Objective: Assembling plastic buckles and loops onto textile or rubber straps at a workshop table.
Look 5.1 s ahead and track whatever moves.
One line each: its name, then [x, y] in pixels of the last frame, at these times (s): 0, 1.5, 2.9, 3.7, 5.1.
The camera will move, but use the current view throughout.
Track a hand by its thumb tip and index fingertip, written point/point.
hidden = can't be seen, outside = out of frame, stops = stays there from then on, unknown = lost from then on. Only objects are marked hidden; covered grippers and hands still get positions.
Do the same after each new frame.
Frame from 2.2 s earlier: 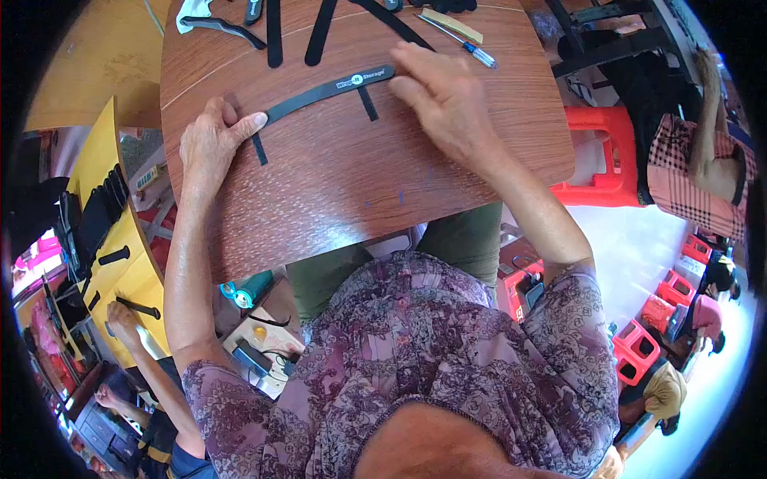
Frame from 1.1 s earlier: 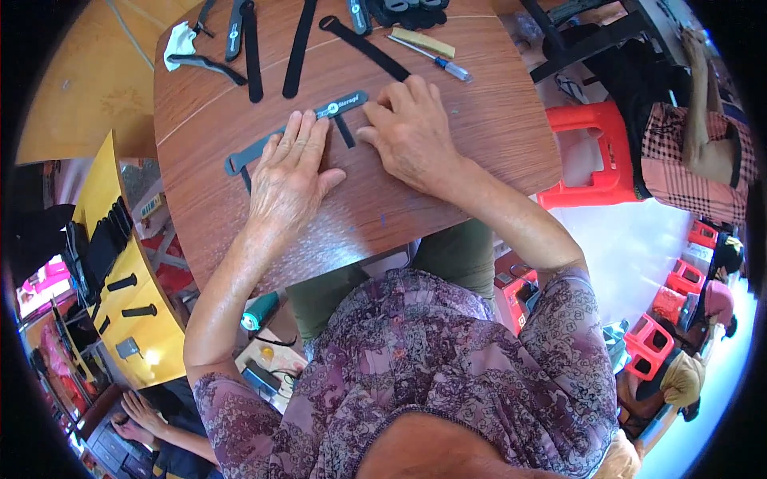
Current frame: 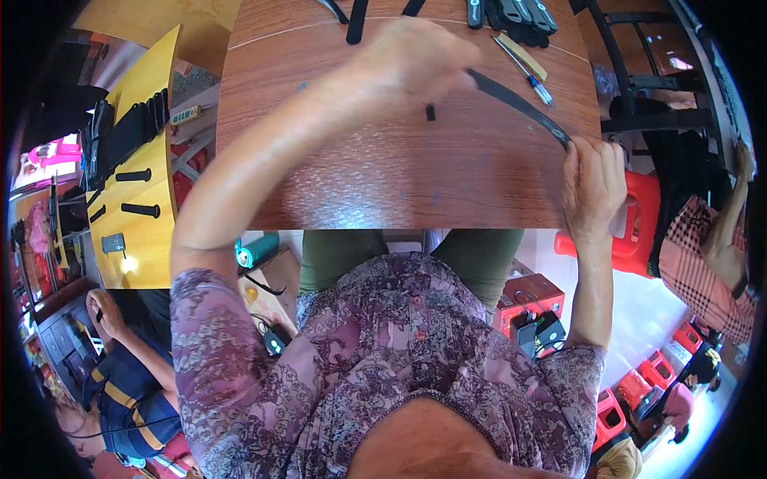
dark hook-and-loop strap with white logo: [527, 108] [339, 95] [337, 92] [331, 93] [322, 91]
left hand: [461, 80]/[458, 67] [302, 103]/[303, 111] [310, 96]/[307, 108] [302, 91]/[301, 105] [302, 88]/[302, 107]
right hand: [570, 146]/[574, 135] [335, 97]/[342, 101] [346, 90]/[359, 98] [352, 90]/[360, 100] [331, 99]/[355, 103]

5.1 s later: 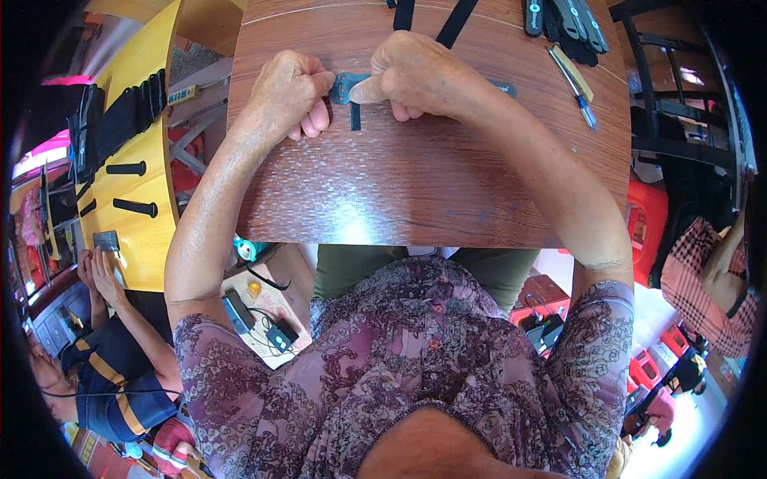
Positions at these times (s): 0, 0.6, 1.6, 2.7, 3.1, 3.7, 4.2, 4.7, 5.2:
dark hook-and-loop strap with white logo: [357, 84] [352, 88] [346, 133] [354, 87] [354, 89] [345, 86] [349, 86] stops
left hand: [328, 77]/[327, 98] [336, 76]/[326, 91] [329, 80]/[322, 93] [319, 75]/[333, 86] [322, 80]/[340, 86] [333, 82]/[334, 97] [325, 67]/[327, 89] [328, 82]/[332, 94] [329, 86]/[331, 98]
right hand: [364, 92]/[391, 100] [362, 89]/[376, 97] [360, 128]/[353, 125] [364, 87]/[357, 90] [361, 88]/[348, 85] [347, 90]/[355, 92] [362, 90]/[369, 97] [361, 89]/[369, 96] [366, 81]/[374, 95]

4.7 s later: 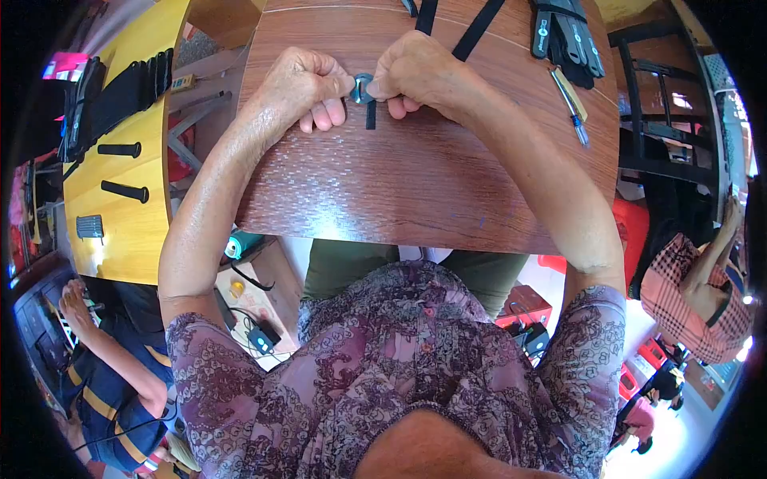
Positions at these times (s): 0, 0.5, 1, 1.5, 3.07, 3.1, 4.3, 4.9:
dark hook-and-loop strap with white logo: [366, 89] [368, 89] [367, 88] [367, 88] [368, 89] [367, 89] [415, 89] [429, 91]
right hand: [375, 91]/[382, 98] [382, 84]/[389, 99] [382, 81]/[387, 98] [382, 79]/[386, 95] [382, 81]/[387, 95] [382, 81]/[386, 96] [389, 82]/[404, 91] [437, 102]/[453, 106]

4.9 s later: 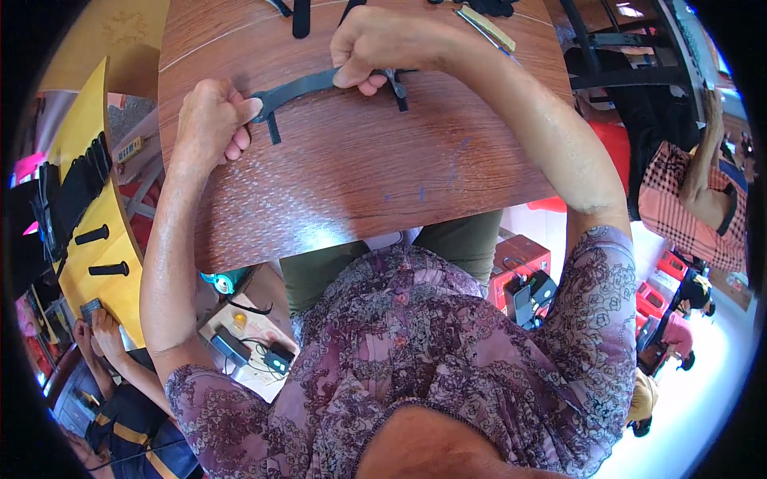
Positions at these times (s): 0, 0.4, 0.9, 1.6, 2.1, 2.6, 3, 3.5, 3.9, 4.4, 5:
right hand: [337, 87]/[358, 84] [346, 77]/[364, 79] [369, 70]/[382, 78] [413, 65]/[416, 75] [416, 68]/[417, 76] [418, 67]/[419, 75] [417, 66]/[418, 74] [416, 67]/[420, 75] stops

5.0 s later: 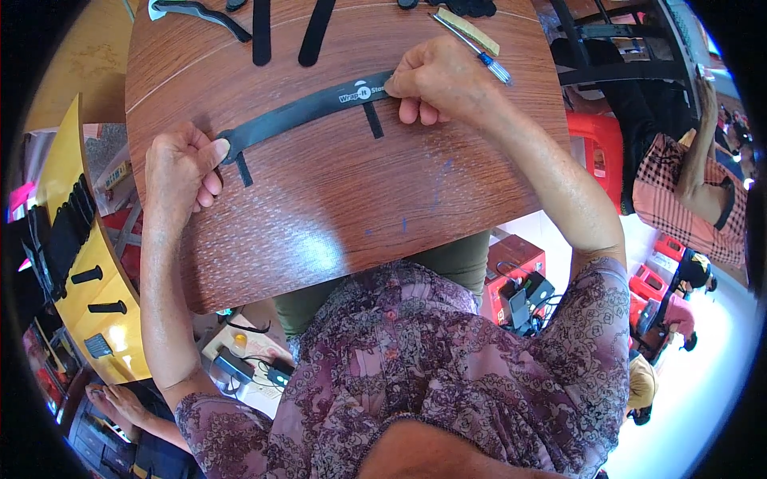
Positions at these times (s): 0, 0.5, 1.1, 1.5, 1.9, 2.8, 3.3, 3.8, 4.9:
dark hook-and-loop strap with white logo: [318, 29] [318, 29] [318, 29] [318, 29] [318, 29] [318, 29] [318, 29] outside [358, 241]
right hand: [392, 85]/[398, 94] [399, 84]/[402, 94] [397, 83]/[408, 95] [400, 82]/[410, 97] [400, 83]/[414, 97] [356, 144]/[359, 86] [329, 154]/[334, 88] [397, 94]/[393, 82] [390, 209]/[364, 178]

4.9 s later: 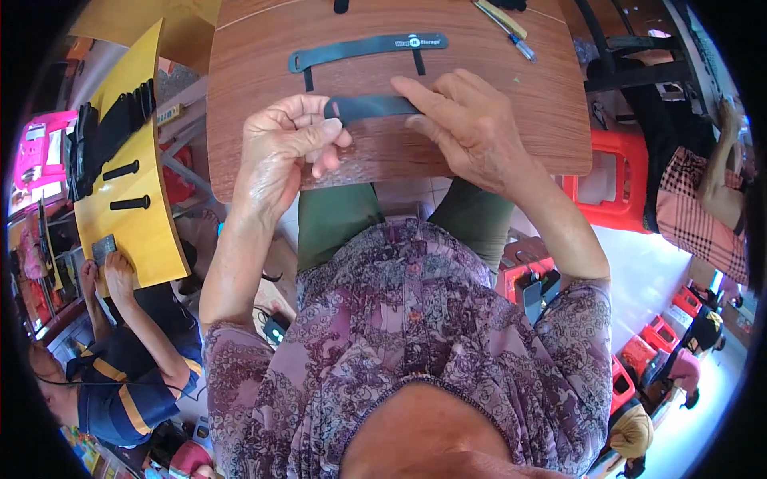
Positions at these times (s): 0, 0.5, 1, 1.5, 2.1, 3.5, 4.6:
dark hook-and-loop strap with white logo: [395, 105] [345, 105] [313, 74] [308, 59] [299, 57] stops
left hand: [328, 111]/[337, 108] [319, 106]/[322, 106] [297, 83]/[300, 90] [286, 76]/[293, 75] [283, 76]/[293, 73] [282, 75]/[293, 73] [294, 84]/[280, 73]
right hand: [424, 116]/[407, 82] [367, 104]/[376, 108] [323, 73]/[339, 75] [322, 63]/[331, 64] [314, 61]/[324, 64] stops

